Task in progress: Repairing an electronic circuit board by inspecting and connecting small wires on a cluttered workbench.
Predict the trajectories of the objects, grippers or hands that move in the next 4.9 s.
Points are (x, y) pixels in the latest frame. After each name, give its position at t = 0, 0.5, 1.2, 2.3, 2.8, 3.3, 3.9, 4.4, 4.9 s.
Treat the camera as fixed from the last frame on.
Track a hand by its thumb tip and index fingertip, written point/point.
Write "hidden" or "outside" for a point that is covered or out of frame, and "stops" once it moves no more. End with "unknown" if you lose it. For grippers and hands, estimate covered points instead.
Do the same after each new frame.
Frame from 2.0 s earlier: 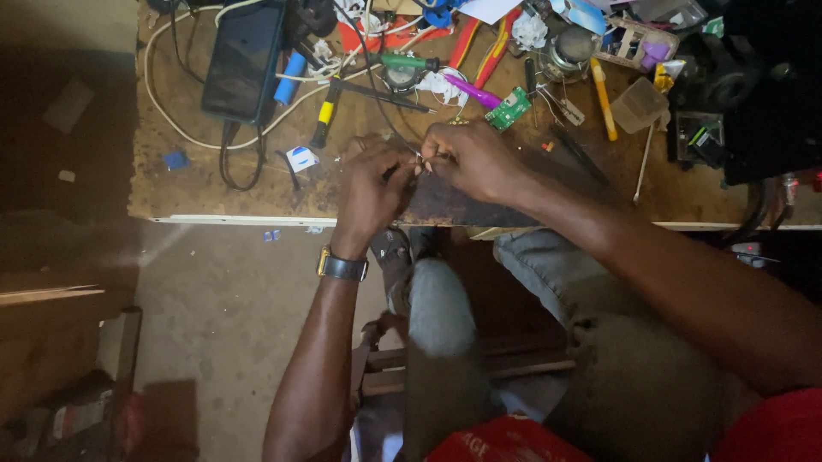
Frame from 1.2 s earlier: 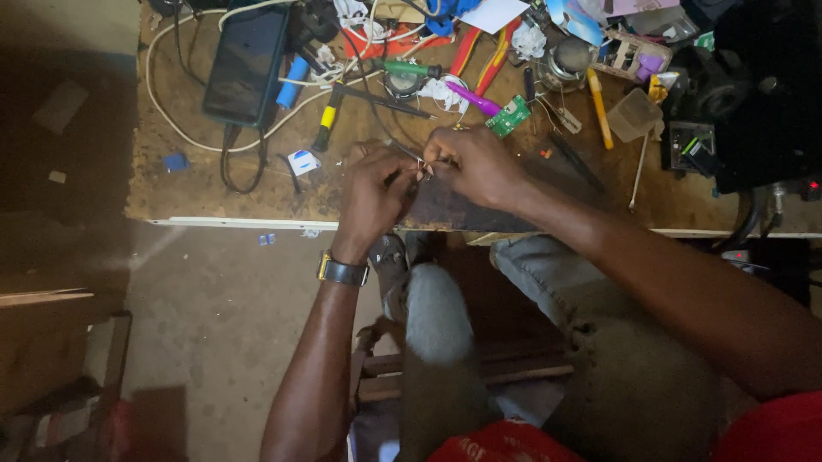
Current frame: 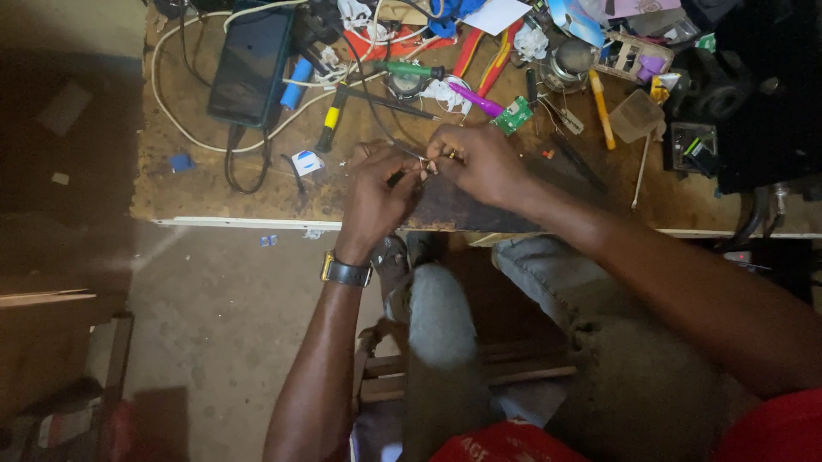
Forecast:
black cable with thin stripped wire ends: (378, 119) (369, 119) (368, 115) (372, 113) (390, 115) (396, 118) (384, 121) (394, 120) (401, 121)
left hand: (426, 172)/(425, 171) (426, 170)/(426, 166) (415, 161)/(416, 155) (419, 159)/(417, 146) (432, 177)/(426, 152) (421, 166)/(418, 155) (419, 169)/(425, 165) stops
right hand: (437, 160)/(430, 156) (429, 158)/(427, 151) (429, 167)/(422, 156) (427, 165)/(425, 168) (436, 172)/(434, 170) (448, 170)/(445, 168) (443, 169)/(433, 168) stops

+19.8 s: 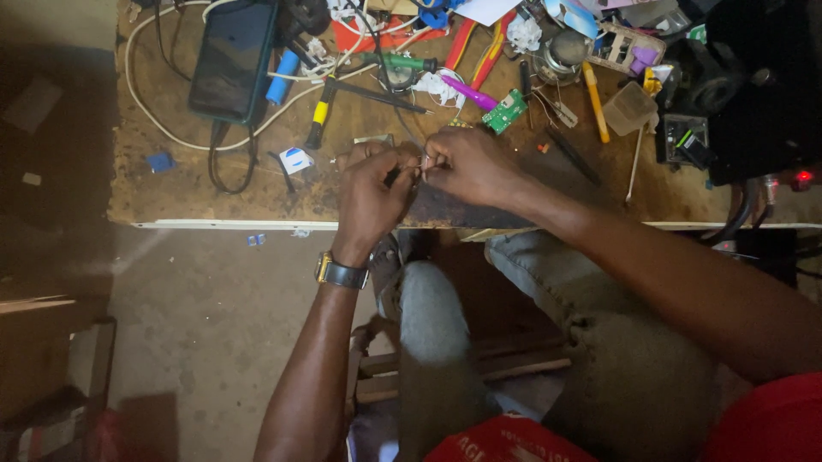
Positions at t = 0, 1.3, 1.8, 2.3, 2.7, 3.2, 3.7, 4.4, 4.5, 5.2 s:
green phone circuit board with small screen: (423, 172) (422, 171) (422, 170) (425, 172) (432, 165) (440, 161) (432, 168) (425, 172) stops
black cable with thin stripped wire ends: (399, 118) (384, 108) (378, 101) (370, 102) (377, 107) (389, 110) (386, 116) (394, 116) stops
right hand: (427, 176)/(435, 169) (430, 170)/(429, 165) (426, 168)/(425, 161) (426, 164)/(420, 163) (444, 149)/(434, 146) (444, 145)/(440, 142) (444, 160)/(438, 159) (436, 173)/(437, 169) stops

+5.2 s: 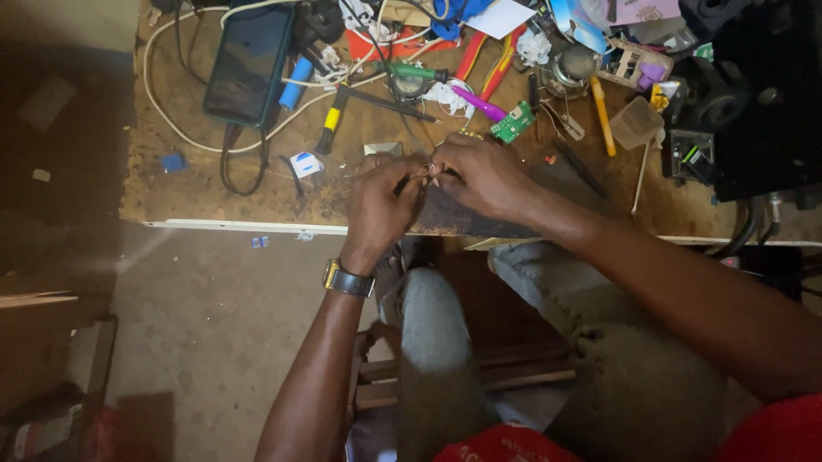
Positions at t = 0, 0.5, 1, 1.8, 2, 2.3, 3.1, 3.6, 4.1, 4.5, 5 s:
green phone circuit board with small screen: (433, 177) (433, 177) (436, 176) (436, 176) (436, 175) (435, 175) (434, 175) (438, 169) (459, 152) stops
black cable with thin stripped wire ends: (405, 122) (405, 124) (410, 124) (406, 124) (407, 123) (405, 123) (405, 123) (405, 122) (451, 109) (466, 123) (444, 127)
left hand: (425, 178)/(427, 170) (424, 179)/(427, 171) (425, 179)/(429, 172) (425, 179)/(428, 173) (425, 179)/(427, 171) (427, 179)/(428, 172) (427, 180)/(429, 173) (423, 176)/(428, 169) (452, 191)/(464, 187) (503, 204)/(511, 201) (507, 190)/(513, 185)
right hand: (441, 179)/(446, 173) (441, 177)/(446, 173) (441, 180)/(443, 174) (438, 182)/(442, 172) (440, 180)/(443, 172) (441, 183)/(444, 174) (442, 178)/(444, 172) (451, 167)/(448, 161) (503, 157)/(497, 157) (537, 167)/(533, 166) (533, 195)/(529, 186)

